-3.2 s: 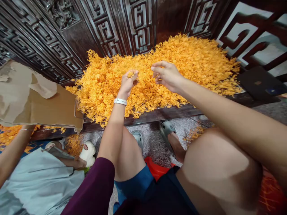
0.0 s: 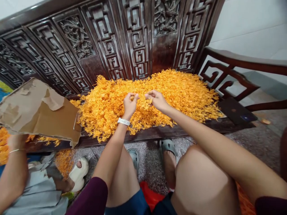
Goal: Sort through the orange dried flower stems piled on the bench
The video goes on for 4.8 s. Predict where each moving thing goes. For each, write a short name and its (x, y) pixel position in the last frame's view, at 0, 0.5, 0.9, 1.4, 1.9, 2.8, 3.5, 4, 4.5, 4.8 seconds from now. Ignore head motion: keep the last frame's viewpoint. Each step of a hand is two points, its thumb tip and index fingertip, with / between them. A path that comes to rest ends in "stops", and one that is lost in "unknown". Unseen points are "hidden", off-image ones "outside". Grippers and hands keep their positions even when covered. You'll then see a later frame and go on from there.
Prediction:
orange dried flower stem: (141, 100) (122, 100) (131, 100) (135, 99) (119, 98) (134, 101) (145, 102) (142, 100) (137, 98) (126, 98)
left hand: (139, 94)/(138, 97) (122, 95)/(121, 97) (131, 93)/(128, 96) (133, 89)/(130, 94) (117, 93)/(118, 94) (135, 93)/(133, 95) (147, 94)/(142, 99) (141, 93)/(133, 99) (135, 92)/(127, 97) (126, 92)/(120, 97)
right hand: (145, 95)/(147, 95) (149, 160)/(152, 155) (138, 97)/(138, 99) (142, 102)/(147, 105) (129, 109)/(132, 107) (161, 88)/(164, 88) (159, 89)/(159, 91) (149, 93)/(152, 95) (141, 97)/(149, 97) (138, 103)/(143, 101)

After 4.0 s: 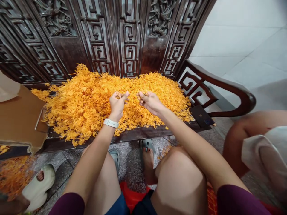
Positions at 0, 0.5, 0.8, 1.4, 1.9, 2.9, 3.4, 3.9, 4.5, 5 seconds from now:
orange dried flower stem: (129, 99) (124, 96) (112, 94) (114, 94) (112, 98) (129, 99) (127, 96) (129, 98) (132, 101) (129, 101)
left hand: (130, 91)/(120, 97) (122, 89)/(113, 94) (112, 88)/(104, 93) (116, 89)/(107, 94) (115, 92)/(106, 96) (127, 92)/(118, 98) (126, 90)/(116, 97) unknown
right hand: (138, 92)/(140, 95) (130, 96)/(137, 97) (126, 103)/(132, 100) (126, 129)/(129, 131) (143, 84)/(141, 89) (136, 98)/(137, 99) (134, 98)/(139, 103) (141, 120)/(117, 126) (135, 105)/(136, 105) (131, 108)/(133, 110)

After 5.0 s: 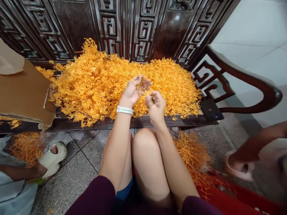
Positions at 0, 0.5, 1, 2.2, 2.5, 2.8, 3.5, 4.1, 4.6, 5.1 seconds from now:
orange dried flower stem: (143, 87) (131, 83) (150, 91) (135, 83) (136, 85) (138, 92) (132, 91) (141, 98) (139, 99) (133, 98)
left hand: (144, 76)/(143, 78) (130, 72)/(133, 72) (154, 81)/(153, 85) (133, 77)/(134, 79) (134, 74)/(134, 76) (138, 73)/(139, 75) (134, 78)/(132, 79) (135, 77)/(136, 79) (132, 72)/(137, 74) (125, 75)/(130, 71)
right hand: (145, 95)/(146, 97) (140, 128)/(129, 128) (150, 98)/(153, 96) (132, 143)/(125, 151) (179, 96)/(164, 97) (151, 95)/(152, 96) (135, 151)/(136, 157) (157, 97)/(157, 102) (147, 99)/(146, 108) (134, 107)/(138, 118)

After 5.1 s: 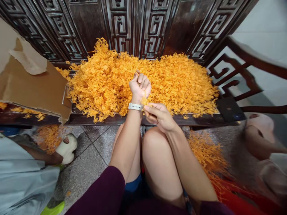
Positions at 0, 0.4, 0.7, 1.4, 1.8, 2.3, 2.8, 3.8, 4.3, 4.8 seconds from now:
orange dried flower stem: (143, 96) (133, 82) (133, 82) (144, 82) hidden hidden hidden hidden hidden hidden
long orange dried flower stem: hidden hidden hidden hidden hidden (166, 83) (171, 87) (155, 79) (166, 82) (154, 90)
left hand: (135, 73)/(141, 69) (124, 69)/(126, 72) (128, 73)/(132, 76) (141, 75)/(142, 76) (158, 72)/(161, 76) (170, 93)/(169, 94) (175, 87)/(172, 78) (164, 71)/(158, 68) (174, 85)/(166, 76) (158, 75)/(150, 75)
right hand: (145, 104)/(149, 115) (140, 192)/(136, 186) (188, 84)/(164, 97) outside (166, 96)/(160, 98) (173, 88)/(173, 90) (170, 91)/(167, 92) (165, 96)/(169, 92) (175, 87)/(173, 89) (157, 99)/(157, 100)

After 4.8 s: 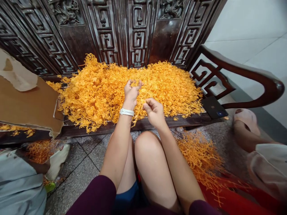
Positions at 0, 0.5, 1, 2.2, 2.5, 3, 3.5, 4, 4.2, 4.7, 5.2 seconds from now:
long orange dried flower stem: (140, 96) (126, 83) (133, 88) (150, 97) (150, 94) (139, 89) (121, 81) (122, 85) (130, 85) (138, 90) (140, 91)
left hand: (143, 82)/(136, 82) (131, 80)/(125, 81) (140, 83)/(132, 81) (162, 89)/(155, 95) (159, 89)/(154, 88) (145, 82)/(144, 81) (128, 69)/(126, 74) (125, 72)/(125, 78) (135, 74)/(133, 79) (152, 83)/(145, 87) (148, 90)/(141, 87)
right hand: (143, 103)/(144, 105) (141, 156)/(138, 158) (156, 95)/(156, 92) (162, 91)/(159, 92) (157, 93)/(158, 96) (143, 101)/(151, 98) (134, 125)/(133, 115) (173, 93)/(159, 92) (152, 100)/(157, 95) (158, 99)/(153, 99) (154, 103)/(158, 104)

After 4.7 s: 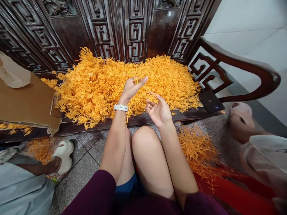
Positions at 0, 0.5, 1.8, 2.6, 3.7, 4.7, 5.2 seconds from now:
long orange dried flower stem: (136, 85) (138, 86) (118, 73) (133, 81) (123, 78) (136, 85) (138, 85)
left hand: (150, 77)/(143, 81) (146, 84)/(139, 81) (124, 71)/(121, 71) (142, 77)/(136, 78) (133, 70)/(128, 74) (139, 82)/(139, 79) (145, 81)/(140, 81)
right hand: (156, 93)/(151, 93) (152, 97)/(156, 99) (136, 122)/(132, 117) (150, 75)/(155, 73) (130, 133)/(132, 142) (153, 85)/(168, 75) (151, 86)/(164, 79)

